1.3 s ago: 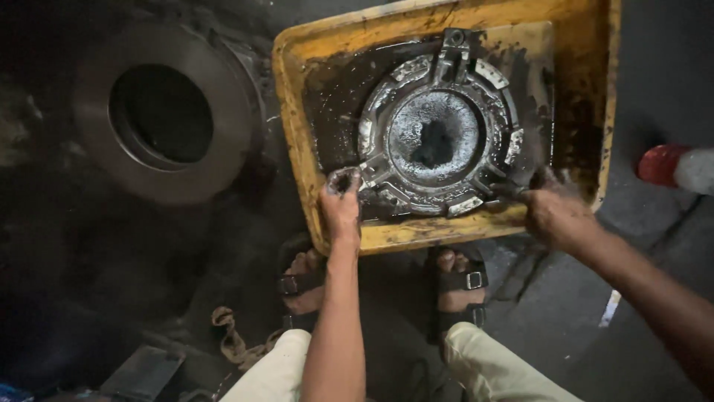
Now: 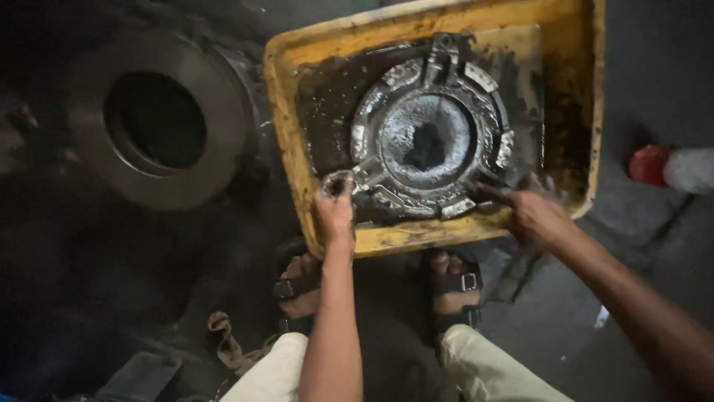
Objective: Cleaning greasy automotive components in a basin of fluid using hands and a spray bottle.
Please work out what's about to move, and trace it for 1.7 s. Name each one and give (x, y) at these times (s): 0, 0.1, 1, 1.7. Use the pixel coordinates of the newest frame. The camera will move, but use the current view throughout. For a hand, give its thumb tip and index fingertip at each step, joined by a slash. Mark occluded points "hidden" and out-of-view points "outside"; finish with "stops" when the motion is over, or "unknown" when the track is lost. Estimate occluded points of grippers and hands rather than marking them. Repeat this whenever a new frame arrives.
right hand: (506, 214)/(481, 187) (521, 220)/(488, 189) (532, 209)/(515, 183) (496, 211)/(507, 179)

